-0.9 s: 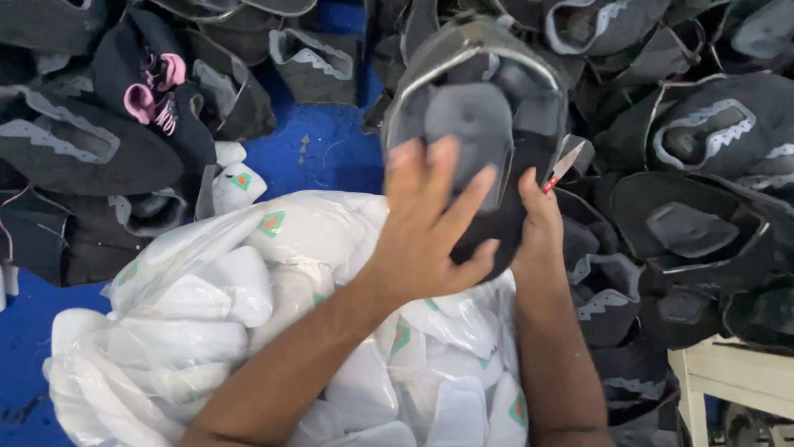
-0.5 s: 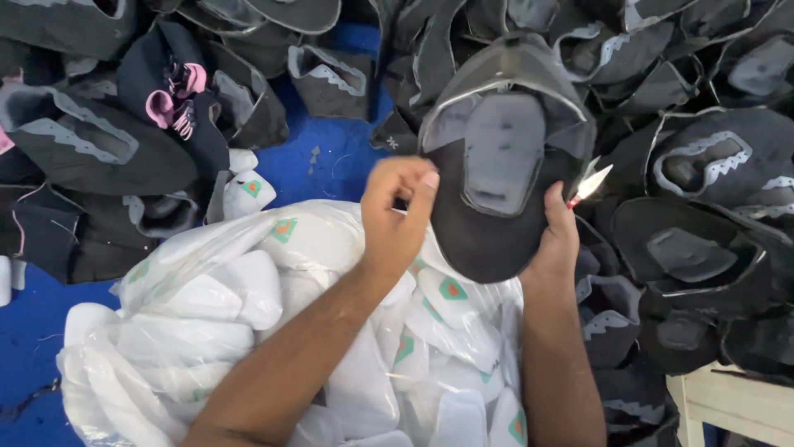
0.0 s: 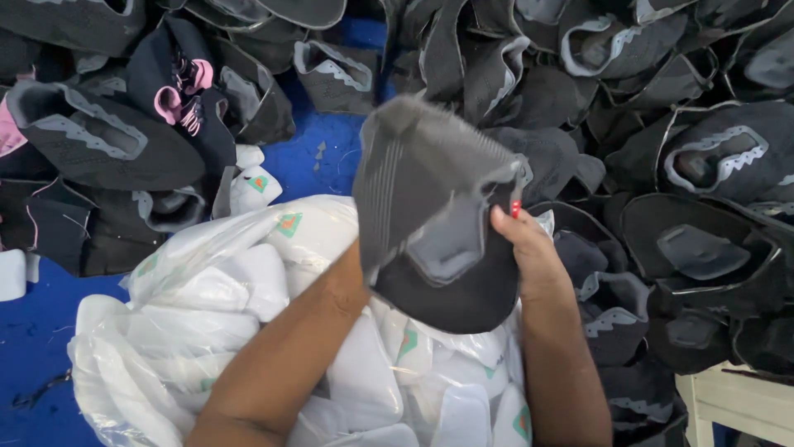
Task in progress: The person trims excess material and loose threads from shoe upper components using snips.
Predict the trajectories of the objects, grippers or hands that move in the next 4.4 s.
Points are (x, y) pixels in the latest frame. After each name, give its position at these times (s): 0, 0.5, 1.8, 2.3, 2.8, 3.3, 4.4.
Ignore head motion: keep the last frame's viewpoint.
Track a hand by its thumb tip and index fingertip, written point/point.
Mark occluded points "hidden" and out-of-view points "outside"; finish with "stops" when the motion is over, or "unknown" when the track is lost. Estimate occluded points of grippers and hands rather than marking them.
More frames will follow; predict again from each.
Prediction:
black and grey shoe upper: (440, 214) (433, 206) (436, 211) (450, 213) (430, 208) (440, 199) (426, 127)
red-handled thread snips: (516, 201) (523, 176) (614, 191) (534, 253) (581, 228) (517, 213) (607, 201)
left hand: (395, 151)/(413, 138) (365, 171)/(380, 159) (328, 153)/(336, 135) (424, 166)/(428, 148) (423, 165)/(429, 151) (411, 169)/(366, 122) (409, 174)/(413, 129)
right hand: (504, 208)/(480, 198) (507, 186)/(493, 184) (587, 174)/(581, 198) (490, 243)/(496, 216) (536, 220)/(538, 218) (503, 205)/(480, 184) (582, 185)/(569, 192)

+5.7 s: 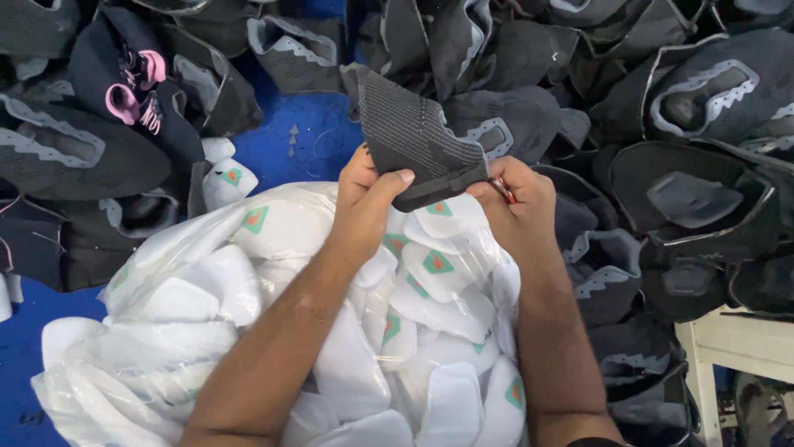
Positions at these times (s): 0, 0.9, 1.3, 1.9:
black and grey shoe upper: (416, 143) (378, 117) (382, 127) (430, 155)
red-handled thread snips: (501, 187) (586, 142) (479, 159) (546, 133)
left hand: (405, 175)/(409, 148) (382, 167)/(381, 130) (376, 167)/(367, 125) (333, 147)/(358, 164)
right hand: (470, 181)/(484, 186) (569, 138)/(550, 159) (474, 165)/(483, 166) (542, 153)/(516, 121)

